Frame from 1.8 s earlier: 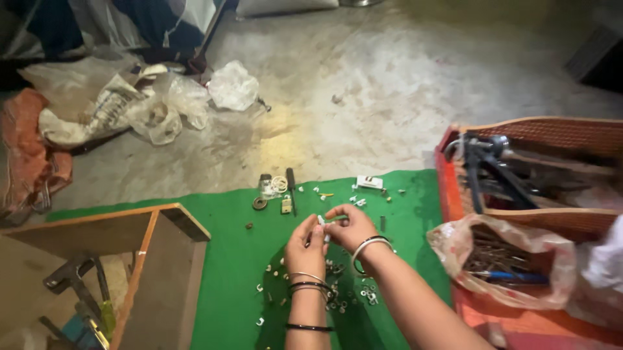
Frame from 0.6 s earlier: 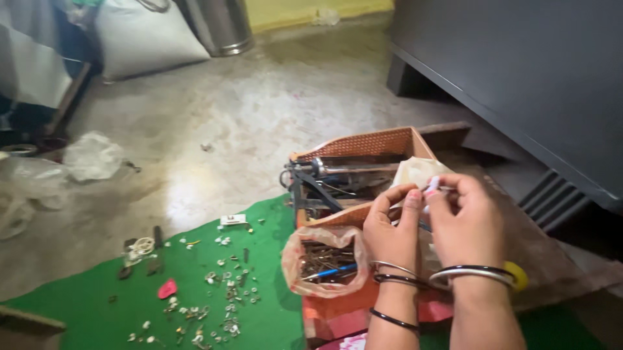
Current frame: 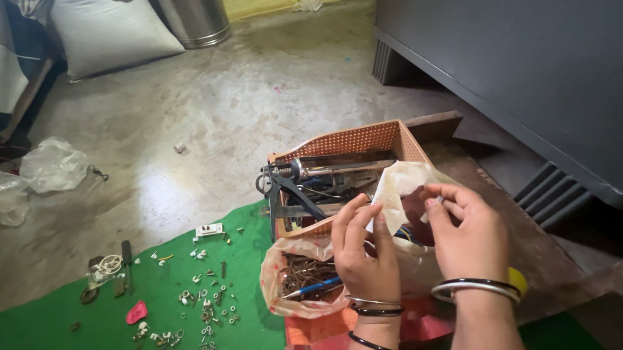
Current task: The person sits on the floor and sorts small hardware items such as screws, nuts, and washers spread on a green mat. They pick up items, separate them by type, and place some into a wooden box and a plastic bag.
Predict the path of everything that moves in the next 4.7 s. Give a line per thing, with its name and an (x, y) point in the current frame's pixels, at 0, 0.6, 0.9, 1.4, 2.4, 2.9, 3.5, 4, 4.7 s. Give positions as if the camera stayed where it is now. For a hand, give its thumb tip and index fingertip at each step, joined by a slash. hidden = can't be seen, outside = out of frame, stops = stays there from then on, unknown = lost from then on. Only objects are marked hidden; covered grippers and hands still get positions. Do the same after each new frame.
left hand: (380, 216)/(377, 204) (266, 234)/(260, 224) (175, 304)/(161, 294) (199, 327)/(191, 312) (184, 348)/(180, 333) outside/(178, 334) outside/(145, 349) (146, 344)/(141, 326) (165, 322)/(166, 316)
right hand: (431, 201)/(429, 189) (343, 203)/(336, 186) (185, 284)/(176, 278) (252, 297)/(237, 284) (217, 331)/(213, 308) (223, 320)/(208, 317) outside outside/(162, 341) (187, 349)/(171, 347)

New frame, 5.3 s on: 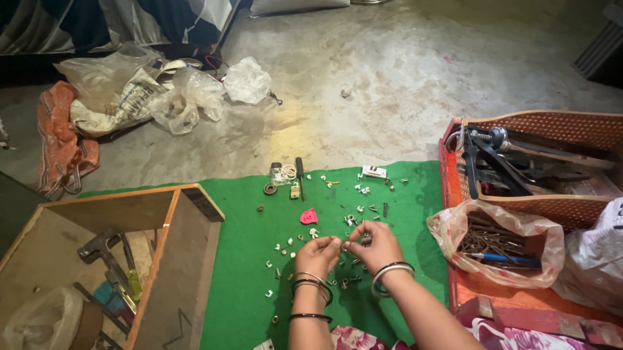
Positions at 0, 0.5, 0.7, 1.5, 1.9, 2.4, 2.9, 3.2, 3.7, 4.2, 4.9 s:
small rusty nail: (346, 243) (345, 236) (348, 236) (362, 237) (358, 238) (397, 223) hidden hidden hidden hidden hidden
small rusty nail: hidden hidden hidden hidden hidden hidden (418, 237) (408, 232) (391, 229) (392, 228) (398, 228)
left hand: (337, 241)/(335, 240) (340, 237)/(340, 236) (342, 236)/(343, 234) (346, 233)/(351, 231) (346, 232)/(350, 230) (381, 222)/(385, 222) (413, 221)/(415, 223) (402, 224)/(403, 224) (371, 222)/(374, 219) (382, 226)/(386, 220) (387, 225)/(389, 221)
right hand: (347, 246)/(356, 240) (349, 240)/(348, 236) (351, 240)/(351, 240) (371, 237)/(361, 238) (373, 235)/(365, 236) (409, 220)/(401, 222) (478, 230)/(483, 229) (459, 216)/(457, 212) (404, 229)/(401, 227) (400, 230)/(397, 227) (407, 232)/(404, 231)

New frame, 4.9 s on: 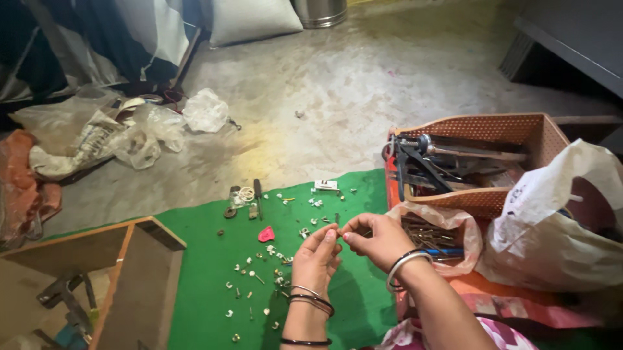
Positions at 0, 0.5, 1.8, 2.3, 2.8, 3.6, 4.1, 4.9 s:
left hand: (331, 233)/(334, 228) (344, 232)/(345, 228) (242, 275)/(247, 266) (250, 275)/(247, 267) (247, 278)/(242, 265) (251, 273)/(248, 273) (264, 267)/(256, 262) (290, 241)/(284, 235)
right hand: (345, 237)/(344, 237) (410, 224)/(409, 222) (280, 305)/(280, 264) (291, 284)/(299, 249) (272, 302)/(272, 274) (280, 301)/(272, 274) (280, 270)/(276, 253) (304, 242)/(298, 240)

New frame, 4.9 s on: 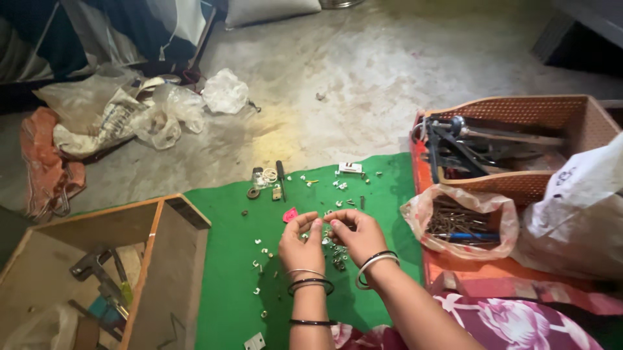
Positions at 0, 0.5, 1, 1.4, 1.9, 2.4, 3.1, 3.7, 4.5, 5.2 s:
thin metal nail: (325, 223) (411, 203) (474, 208) (465, 206) hidden hidden hidden hidden hidden hidden
small metal screw: hidden hidden hidden hidden hidden hidden (317, 235) (338, 219) (441, 206) hidden
left hand: (319, 220)/(312, 215) (408, 200)/(399, 194) (470, 208)/(474, 201) (460, 211)/(459, 203) (312, 234)/(309, 228) (304, 249)/(300, 236) (309, 239)/(305, 229) (340, 225)/(337, 215) (442, 212)/(439, 196) (407, 213)/(402, 200)
right hand: (332, 222)/(326, 220) (417, 203)/(411, 203) (480, 207)/(475, 205) (474, 200)/(470, 199) (330, 230)/(320, 227) (333, 242)/(326, 227) (321, 237)/(324, 233) (342, 219)/(343, 218) (444, 204)/(437, 199) (414, 204)/(406, 195)

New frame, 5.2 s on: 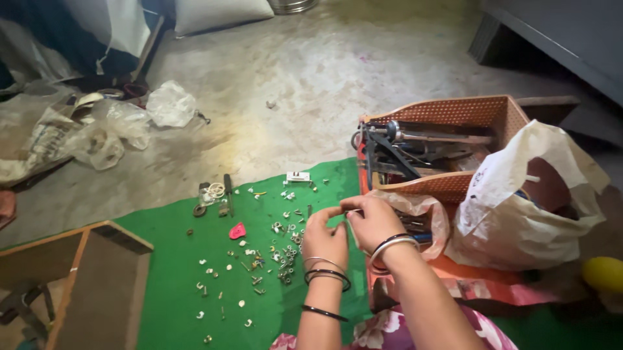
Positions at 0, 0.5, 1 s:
left hand: (343, 224)/(338, 212) (276, 258)/(273, 245) (285, 251)/(281, 237)
right hand: (350, 215)/(344, 205) (310, 242)/(297, 229) (306, 252)/(290, 242)

